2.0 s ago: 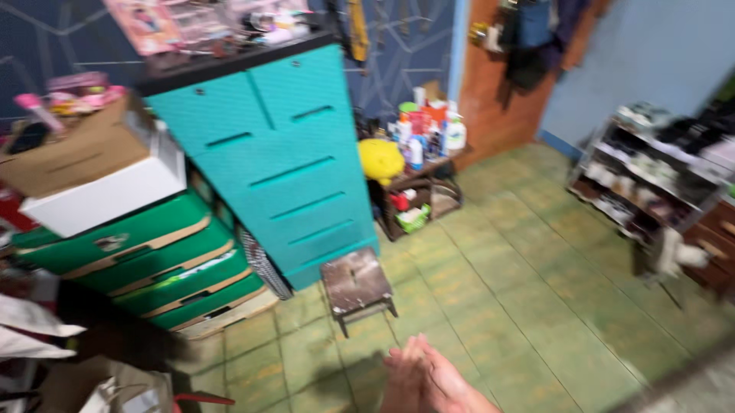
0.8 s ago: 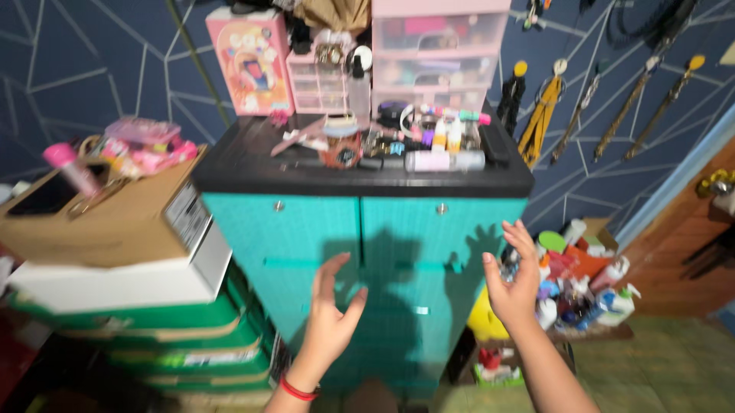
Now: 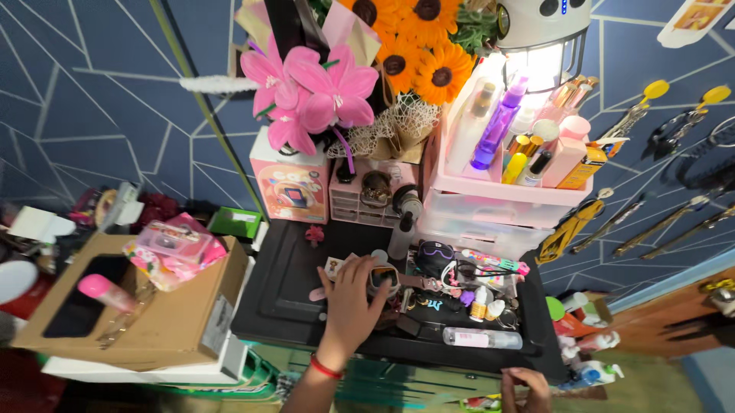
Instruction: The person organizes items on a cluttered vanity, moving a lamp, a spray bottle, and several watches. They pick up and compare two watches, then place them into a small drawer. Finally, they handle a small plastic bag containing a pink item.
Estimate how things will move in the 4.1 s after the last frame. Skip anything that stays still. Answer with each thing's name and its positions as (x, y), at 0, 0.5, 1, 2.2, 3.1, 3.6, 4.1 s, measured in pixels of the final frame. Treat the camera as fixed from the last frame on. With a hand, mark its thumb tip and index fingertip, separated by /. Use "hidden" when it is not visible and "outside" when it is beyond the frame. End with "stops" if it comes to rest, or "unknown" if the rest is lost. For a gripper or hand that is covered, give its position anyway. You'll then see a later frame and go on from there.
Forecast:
gold watch and bangle bunch: (376, 188) (376, 188) (385, 185) (320, 285) (330, 307) stops
left hand: (387, 282)/(372, 256) (387, 215)/(385, 173) (382, 204)/(387, 189) (309, 292)/(312, 272) (415, 212)/(392, 208) (425, 205)/(402, 194) (411, 205)/(414, 197)
right hand: (505, 371)/(517, 370) (488, 370)/(503, 363) (483, 387)/(496, 377) (443, 379)/(435, 373) (451, 363)/(443, 350) (449, 263)/(452, 241) (416, 251)/(428, 228)

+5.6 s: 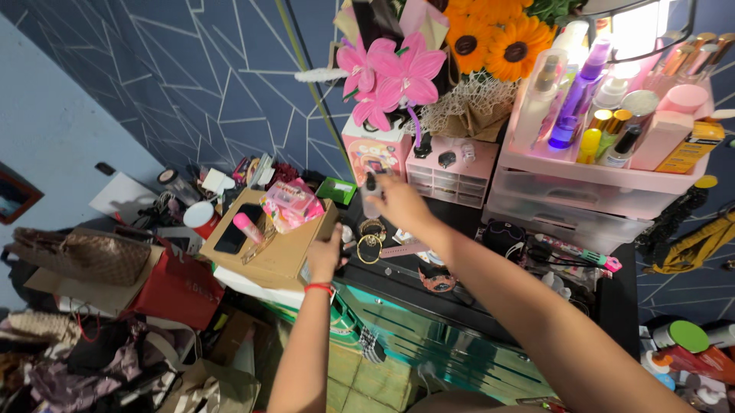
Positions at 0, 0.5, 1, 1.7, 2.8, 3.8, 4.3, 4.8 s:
silver watch with white face: (346, 235) (341, 233) hidden hidden hidden hidden hidden (314, 262)
clear spray bottle with black top: (371, 197) (356, 210) (361, 212) stops
black-faced watch with gray mesh strap: (423, 148) (423, 148) (423, 148) (426, 146) (421, 152) (354, 260) (354, 258) (347, 273)
left hand: (339, 226)/(336, 243) (351, 230)/(330, 220) (367, 223)/(350, 208) (377, 216)/(362, 199) (363, 209)/(336, 196) (343, 284)/(326, 246) (343, 283)/(325, 245) (340, 270)/(340, 253)
right hand: (371, 199)/(376, 174) (355, 212)/(361, 195) (366, 227)/(364, 199) (429, 157)/(434, 151) (413, 162)/(423, 136) (358, 284)/(355, 229) (358, 283)/(357, 229) (351, 301)/(356, 241)

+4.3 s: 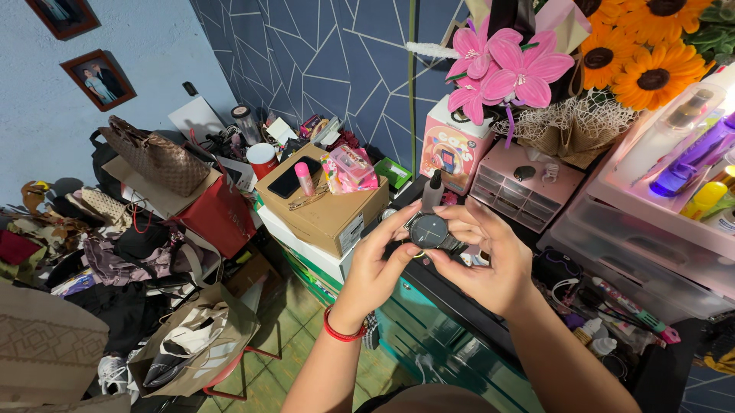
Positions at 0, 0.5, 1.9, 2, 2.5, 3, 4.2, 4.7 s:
black-faced watch with gray mesh strap: (428, 231) (414, 242) (386, 249) (384, 258) (373, 256) (377, 258) (381, 267) (384, 263)
left hand: (419, 247)/(414, 206) (425, 232)/(425, 218) (329, 273)/(384, 233) (324, 264)/(387, 242) (310, 273)/(367, 228) (306, 279)/(372, 227) (329, 288)/(380, 244) (311, 299)/(384, 239)
right hand: (434, 252)/(469, 196) (416, 267)/(454, 210) (381, 236)/(364, 232) (394, 223)/(364, 226) (398, 241)/(369, 213) (404, 252)/(395, 246) (413, 272)/(401, 254) (419, 265)/(410, 243)

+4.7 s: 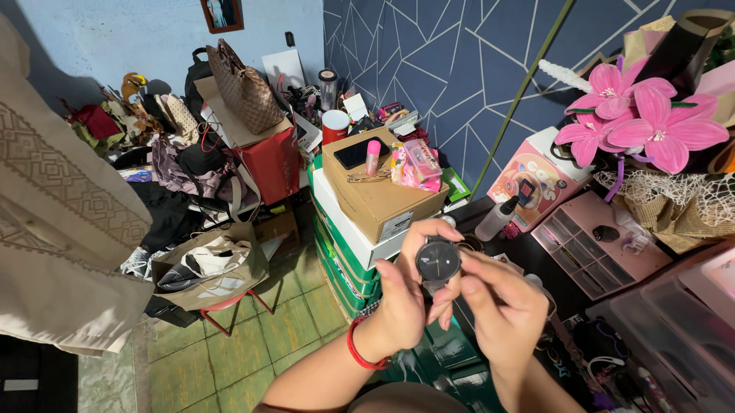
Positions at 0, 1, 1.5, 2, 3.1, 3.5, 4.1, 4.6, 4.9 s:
black-faced watch with gray mesh strap: (438, 262) (438, 259) (445, 263) (426, 240) (437, 263) (441, 263) (429, 249) (430, 271) (417, 294)
left hand: (375, 263)/(455, 238) (362, 275)/(457, 237) (375, 278)/(461, 237) (384, 260)/(439, 206) (425, 248)/(434, 229) (422, 250)/(436, 238) (433, 266)/(426, 222) (401, 278)/(412, 274) (375, 275)/(409, 277)
right hand: (472, 278)/(471, 253) (474, 265)/(495, 229) (464, 274)/(467, 254) (464, 248)/(481, 216) (447, 262)/(429, 249) (452, 248)/(433, 257) (439, 265)/(434, 236) (453, 279)/(438, 260) (437, 292)/(427, 301)

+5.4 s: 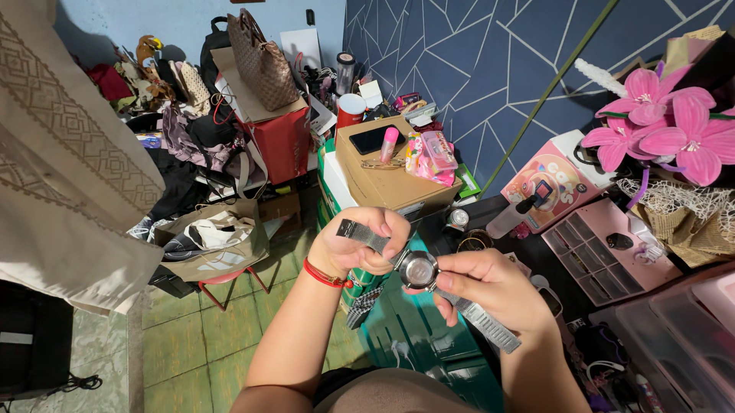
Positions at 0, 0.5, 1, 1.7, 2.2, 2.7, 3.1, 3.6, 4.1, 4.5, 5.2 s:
black-faced watch with gray mesh strap: (418, 270) (412, 270) (439, 229) (440, 241) (427, 230) (436, 234) (412, 230) (404, 233) (415, 220) (407, 217) (375, 188)
left hand: (383, 228)/(380, 250) (381, 223)/(371, 243) (394, 223)/(411, 206) (391, 239)/(409, 219) (380, 224)/(385, 175) (361, 207)/(359, 143) (306, 194)/(329, 126) (390, 211)/(394, 181) (403, 235)/(420, 259) (401, 229)/(413, 217) (381, 191)/(382, 188)
right hand: (439, 279)/(417, 285) (433, 286)/(416, 283) (447, 255)/(458, 223) (456, 253)/(470, 236) (447, 257)/(462, 229) (461, 242)/(447, 238) (456, 262)/(437, 234) (446, 282)/(435, 232) (439, 261)/(434, 220) (420, 261)/(423, 217) (438, 282)/(433, 262)

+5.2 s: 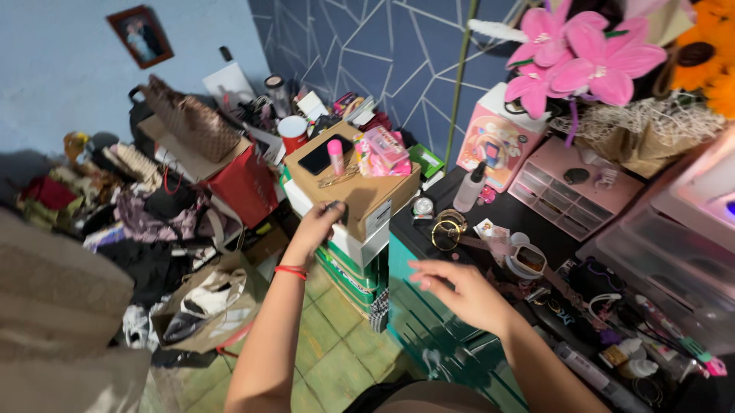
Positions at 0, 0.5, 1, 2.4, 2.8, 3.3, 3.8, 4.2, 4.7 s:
black-faced watch with gray mesh strap: (336, 210) (359, 198) (358, 198) (386, 190) stops
small clear jewelry drawer: (544, 210) (544, 210) (544, 210) (544, 210) (544, 210) (544, 211) (552, 217) (549, 219) (528, 222)
left hand: (343, 211)/(344, 207) (361, 208)/(366, 188) (366, 207)/(359, 188) (456, 254)/(471, 246) (446, 266)/(455, 267) (441, 300)/(449, 298) (447, 307)/(454, 305) (443, 311)/(450, 309) (422, 308)/(430, 309)
right hand: (423, 283)/(411, 264) (462, 303)/(452, 281) (467, 303)/(461, 290) (498, 257)/(507, 221) (556, 227)/(562, 225) (548, 223)/(545, 225) (562, 260)/(563, 251) (554, 242)/(552, 231) (528, 241)/(533, 235)

